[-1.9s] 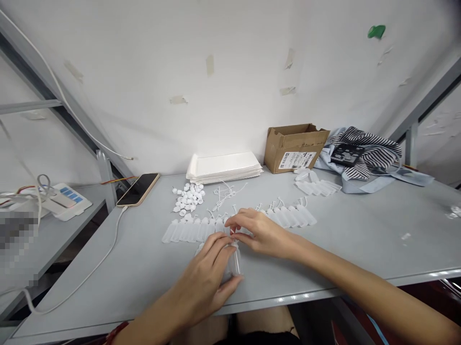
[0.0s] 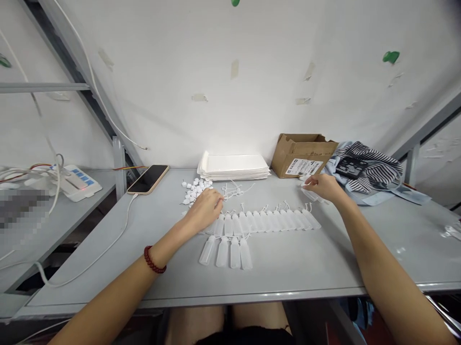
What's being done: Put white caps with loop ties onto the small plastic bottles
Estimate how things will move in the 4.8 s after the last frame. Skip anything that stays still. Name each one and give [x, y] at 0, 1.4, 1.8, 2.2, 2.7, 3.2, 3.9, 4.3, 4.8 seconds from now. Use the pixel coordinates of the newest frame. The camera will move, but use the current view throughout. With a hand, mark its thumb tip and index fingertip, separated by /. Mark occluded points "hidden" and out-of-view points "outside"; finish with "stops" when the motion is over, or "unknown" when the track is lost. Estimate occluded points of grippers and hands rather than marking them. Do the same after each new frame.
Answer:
small translucent plastic bottle: [308, 184] [251, 204] [251, 205] [252, 206] [253, 207] [251, 204] [250, 202] [248, 209] [252, 213]
white cap with loop tie: [224, 197] [243, 195] [243, 196] [244, 202] [246, 204] [245, 201] [249, 197] [249, 201] [253, 200]
left hand: [221, 200]/[226, 204] [242, 205]/[245, 201] [238, 198]/[239, 195] [244, 201]/[246, 202] [248, 207]/[251, 207] [248, 207]/[254, 203] [250, 216]/[254, 194] [252, 220]/[254, 199] [256, 226]/[255, 199]
right hand: [304, 187]/[306, 187] [250, 210]/[249, 203] [250, 211]/[248, 204] [250, 212]/[248, 205] [251, 212]/[250, 205] [252, 209]/[246, 202] [250, 206]/[248, 198] [246, 212]/[247, 206] [261, 201]/[255, 204]

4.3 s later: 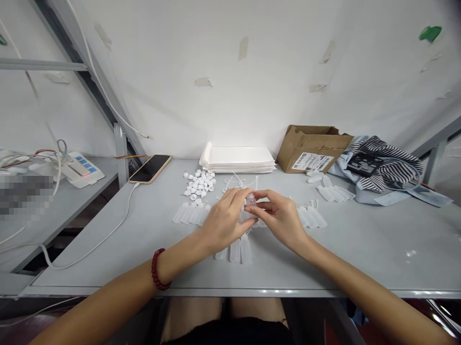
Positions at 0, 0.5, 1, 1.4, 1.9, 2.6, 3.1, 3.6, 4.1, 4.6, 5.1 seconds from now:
small translucent plastic bottle: [250, 203] [254, 207] [259, 226] [258, 222] [258, 225] [259, 247] [257, 246] stops
white cap with loop tie: [252, 195] [256, 194] [260, 209] [260, 206] [258, 210] [257, 230] [256, 230] [255, 231] stops
left hand: [254, 215]/[257, 193] [258, 221]/[258, 193] [260, 243]/[261, 214] [259, 238]/[260, 211] [260, 242]/[259, 213] [263, 264]/[257, 239] [259, 259]/[251, 239] [258, 260]/[252, 240] [264, 251]/[255, 229] [215, 191]/[223, 192] [216, 195]/[229, 194]
right hand: [248, 205]/[250, 199] [264, 195]/[258, 198] [265, 203]/[266, 216] [266, 204]/[267, 217] [270, 215]/[260, 222] [270, 234]/[282, 243] [268, 233]/[275, 246] [269, 242]/[260, 241] [267, 239]/[260, 242] [301, 177]/[294, 176] [325, 183]/[315, 177]

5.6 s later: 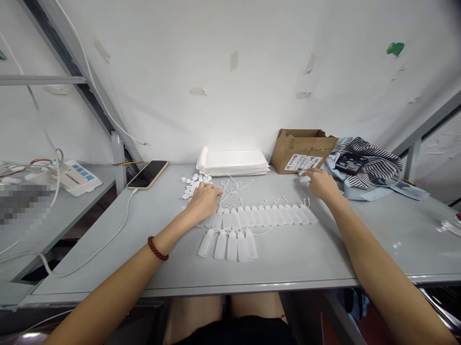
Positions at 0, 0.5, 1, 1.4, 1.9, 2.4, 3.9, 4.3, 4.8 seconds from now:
small translucent plastic bottle: hidden [304, 179] [301, 175] [249, 204] [249, 204] [248, 201] [249, 206] [250, 200] [250, 207]
white cap with loop tie: hidden [220, 198] [226, 193] [242, 198] [241, 198] [241, 196] [244, 200] [248, 193] [253, 196]
left hand: [213, 196]/[223, 195] [216, 195]/[220, 199] [222, 194]/[225, 197] [238, 200]/[241, 195] [238, 198]/[241, 197] [237, 199]/[239, 195] [244, 205]/[248, 198] [240, 207]/[249, 189] [251, 215]/[253, 199]
right hand: [313, 183]/[301, 176] [312, 184]/[300, 177] [299, 177]/[297, 171] [249, 208]/[245, 203] [247, 208]/[247, 201] [248, 207]/[249, 193] [247, 211]/[246, 199] [246, 209]/[244, 195] [244, 212]/[247, 198]

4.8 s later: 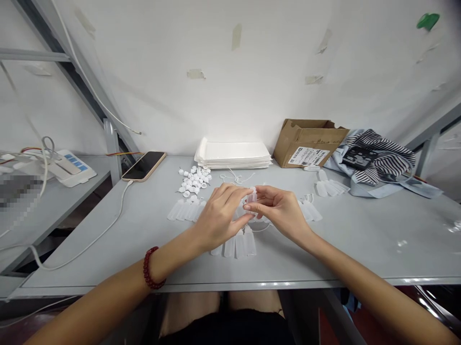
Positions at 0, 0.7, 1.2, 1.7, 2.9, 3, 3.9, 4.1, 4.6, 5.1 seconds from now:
small translucent plastic bottle: [251, 202] [249, 205] [257, 218] [261, 238] [260, 244] stops
small translucent plastic bottle: hidden hidden hidden hidden hidden hidden hidden hidden [321, 184] [298, 179]
white cap with loop tie: [254, 191] [253, 196] [258, 204] [262, 224] [264, 227] [264, 227] [259, 227] stops
left hand: [251, 212]/[254, 194] [250, 214]/[255, 196] [261, 228]/[265, 207] [266, 255]/[265, 230] [265, 257]/[254, 237] [265, 257]/[253, 239] [223, 185]/[229, 186] [234, 188]/[239, 190] [229, 177]/[236, 171] [228, 176]/[232, 176]
right hand: [244, 208]/[247, 193] [243, 208]/[246, 196] [258, 208]/[262, 216] [272, 231]/[271, 238] [276, 209]/[275, 216] [277, 206]/[277, 211] [322, 176]/[319, 176] [322, 179]/[318, 178] [320, 188]/[314, 188] [290, 178]/[295, 178]

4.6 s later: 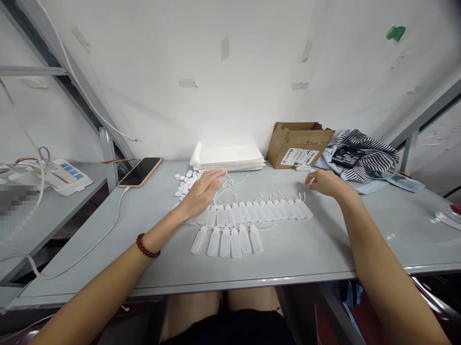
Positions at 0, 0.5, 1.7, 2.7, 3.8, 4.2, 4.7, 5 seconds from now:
small translucent plastic bottle: [312, 183] [289, 179] [248, 206] [250, 212] [249, 208] [250, 209] [255, 208] [254, 212]
white cap with loop tie: [225, 175] [223, 182] [240, 204] [249, 202] [254, 199] stops
left hand: [223, 179]/[229, 173] [221, 178]/[225, 179] [247, 206]/[240, 200] [256, 221]/[253, 217] [256, 219]/[250, 222] [258, 222]/[249, 223] [262, 228]/[247, 202] [259, 231]/[251, 196]
right hand: [311, 186]/[306, 186] [282, 178]/[286, 178] [250, 208]/[242, 207] [250, 206]/[252, 200] [251, 199]/[247, 200] [251, 203]/[245, 205] [254, 196]/[249, 203] [253, 197]/[247, 206]

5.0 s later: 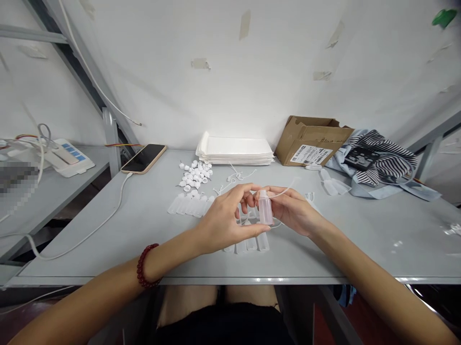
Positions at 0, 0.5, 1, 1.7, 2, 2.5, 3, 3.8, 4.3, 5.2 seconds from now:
small translucent plastic bottle: [265, 209] [271, 231] [277, 243] [271, 241] [270, 239] stops
small translucent plastic bottle: hidden hidden hidden hidden hidden hidden hidden [326, 178] [321, 176] [276, 173]
white cap with loop tie: [264, 194] [271, 215] [278, 227] [272, 226] [270, 225] [267, 222] stops
left hand: [269, 229]/[262, 192] [271, 247]/[277, 217] [280, 263]/[279, 234] [276, 257]/[267, 229] [275, 255]/[265, 229] [272, 252]/[265, 226] [261, 212]/[256, 198] [209, 184]/[225, 181] [216, 184]/[229, 182] [229, 172]/[229, 167]
right hand: [265, 194]/[258, 202] [275, 218]/[269, 228] [293, 230]/[283, 231] [281, 232]/[279, 234] [280, 231]/[273, 232] [277, 228]/[272, 231] [281, 218]/[278, 222] [323, 180]/[317, 177] [320, 178]/[315, 175] [277, 179]/[280, 170]

